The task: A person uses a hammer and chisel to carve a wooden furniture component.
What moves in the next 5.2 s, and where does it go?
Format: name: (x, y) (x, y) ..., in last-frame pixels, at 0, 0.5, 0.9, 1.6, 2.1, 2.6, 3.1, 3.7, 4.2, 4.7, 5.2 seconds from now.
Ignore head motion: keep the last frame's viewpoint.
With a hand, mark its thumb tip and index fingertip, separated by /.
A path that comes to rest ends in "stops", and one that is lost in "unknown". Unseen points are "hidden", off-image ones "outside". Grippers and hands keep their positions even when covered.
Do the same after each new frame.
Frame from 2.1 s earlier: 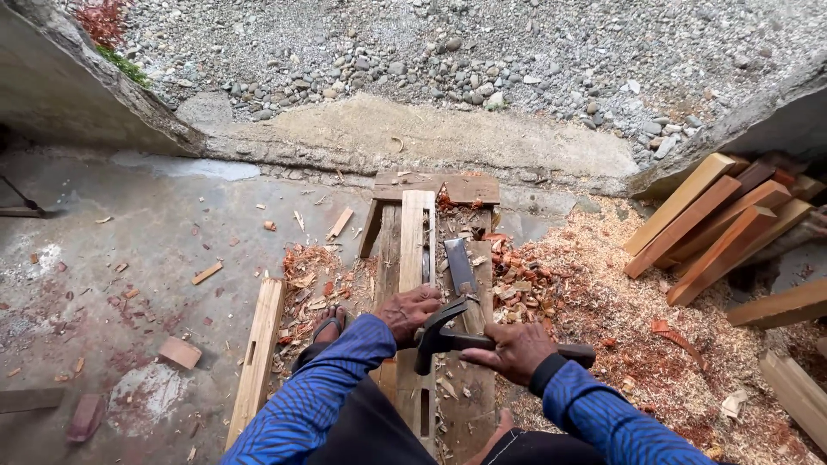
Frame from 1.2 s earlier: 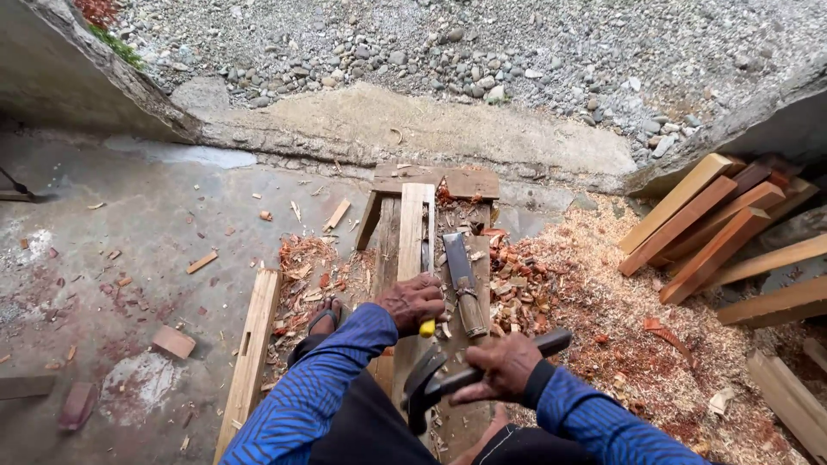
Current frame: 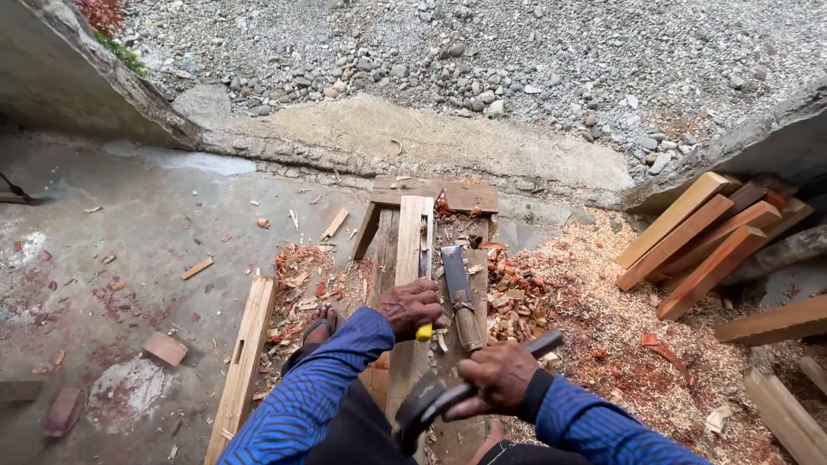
black claw hammer: (456, 393) (466, 331) (464, 331) (454, 401) (459, 400) (464, 319) (442, 390) (462, 337) (611, 297) (555, 348) (505, 378)
yellow-handled chisel: (424, 302) (419, 292) (423, 282) (424, 291) (426, 291) (424, 269) (421, 285) (417, 280) (441, 182) (438, 315) (433, 306)
left hand: (434, 317)/(429, 308) (428, 314)/(426, 306) (428, 308)/(433, 300) (449, 307)/(432, 299) (449, 306)/(435, 299) (435, 295)/(436, 292) (442, 304)/(431, 294) (434, 298)/(429, 295) (468, 177)/(450, 185) (471, 360)/(455, 345) (465, 339)/(444, 329)
right hand: (454, 415)/(480, 378) (458, 346)/(488, 329) (456, 347)/(489, 333) (456, 430)/(479, 382) (459, 417)/(474, 372) (451, 333)/(485, 321) (442, 383)/(466, 351) (455, 351)/(491, 338) (616, 311)/(581, 343) (522, 363)/(538, 375) (498, 399)/(513, 395)

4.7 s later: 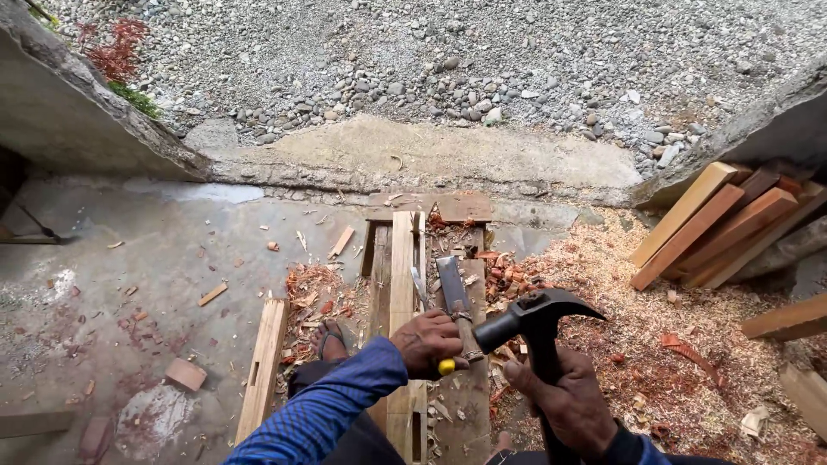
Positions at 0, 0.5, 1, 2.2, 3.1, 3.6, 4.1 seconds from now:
black claw hammer: (544, 354) (500, 387) (463, 411) (463, 383) (458, 372) (463, 360) (471, 356)
yellow-handled chisel: (432, 325) (427, 317) (432, 336) (426, 322) (426, 308) (430, 289) (427, 303)
left hand: (466, 369)/(450, 355) (460, 349)/(439, 340) (464, 368)/(438, 358) (453, 353)/(441, 343) (443, 351)/(446, 340) (456, 326)/(443, 316) (448, 353)/(436, 341)
right hand: (511, 371)/(528, 381) (492, 408)/(510, 403) (459, 443)/(477, 404) (450, 403)/(482, 382) (445, 390)/(473, 372) (450, 377)/(477, 358) (455, 377)/(479, 356)

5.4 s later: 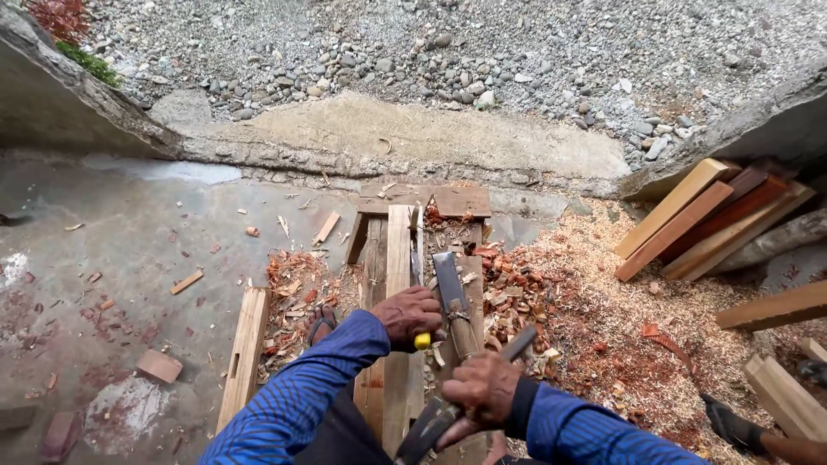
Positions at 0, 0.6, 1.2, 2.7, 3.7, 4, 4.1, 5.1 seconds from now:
black claw hammer: (452, 409) (449, 364) (453, 340) hidden (483, 343) (485, 331) (486, 330) (520, 296)
yellow-handled chisel: (420, 310) (417, 303) (420, 286) (337, 286) (376, 272) (372, 312) (370, 310) (381, 205)
left hand: (438, 343)/(428, 331) (423, 333)/(430, 322) (422, 324)/(426, 314) (383, 288)/(370, 274) (396, 285)/(411, 238) (400, 320)/(416, 286) (400, 317)/(415, 285) (419, 196)/(399, 204)
right hand: (446, 424)/(460, 395) (433, 387)/(460, 362) (438, 358)/(472, 342) outside (461, 351)/(465, 344) (466, 343)/(473, 341) (465, 342)/(472, 339) (495, 305)/(503, 307)

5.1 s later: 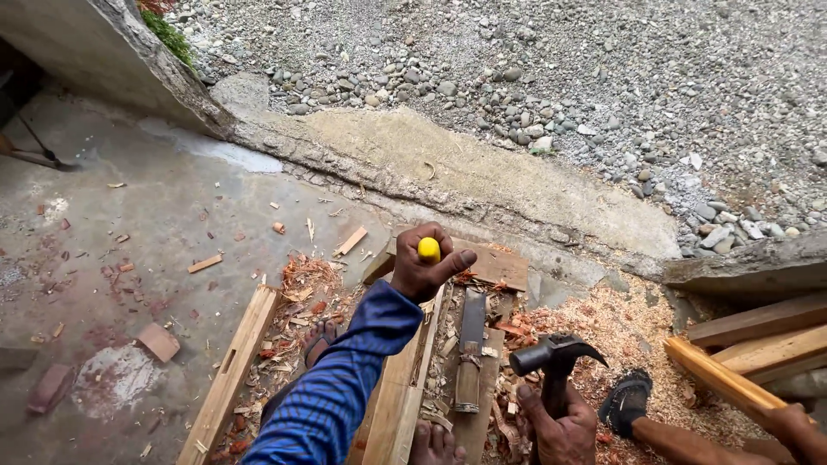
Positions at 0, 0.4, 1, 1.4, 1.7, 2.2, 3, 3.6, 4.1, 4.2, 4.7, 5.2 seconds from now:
black claw hammer: (554, 385) (560, 406) (536, 324) (586, 329) (492, 301) (547, 442) (557, 401) (509, 344) (446, 294) (440, 289) (478, 275) (527, 379)
yellow-handled chisel: (426, 256) (434, 273) (441, 292) (441, 287) (436, 289) (432, 247) (413, 267) (410, 288) (417, 276) (418, 274) (424, 263) (410, 309)
left hand: (471, 257)/(446, 258) (477, 277)/(454, 278) (476, 288)/(464, 286) (471, 292)/(461, 287) (467, 305)/(459, 294) (475, 226)/(449, 242) (449, 251)/(433, 266) (443, 271)/(429, 286) (446, 271)/(437, 273) (445, 268)/(439, 267) (443, 267)/(448, 264) (446, 310)/(434, 309)
right hand: (524, 389)/(532, 391) (530, 410)/(537, 395) (507, 335)/(511, 316) (505, 328)/(507, 317) (483, 328)/(488, 344) (560, 425)/(533, 438) (572, 387)/(549, 395) (510, 362)/(504, 360) (439, 311)/(468, 319) (435, 311)/(465, 321) (451, 303)/(473, 313) (493, 380)/(507, 389)

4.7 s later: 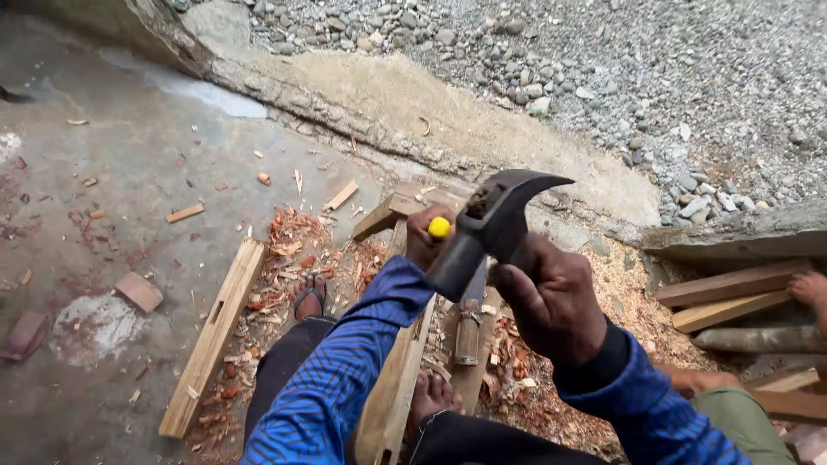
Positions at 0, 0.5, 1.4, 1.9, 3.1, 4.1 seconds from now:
black claw hammer: (504, 245) (538, 348) (493, 449) outside (471, 436) (477, 462)
yellow-handled chisel: (437, 234) (425, 279) (429, 421) (426, 396) (429, 365) (441, 373)
left hand: (457, 239)/(461, 235) (461, 281)/(448, 279) outside/(443, 462) (427, 440)/(439, 428) (435, 384)/(437, 376) (461, 404)/(444, 386)
right hand: (478, 271)/(496, 283) (506, 348)/(518, 357) (491, 464)/(490, 456) outside/(464, 462) outside/(458, 442) outside/(459, 458)

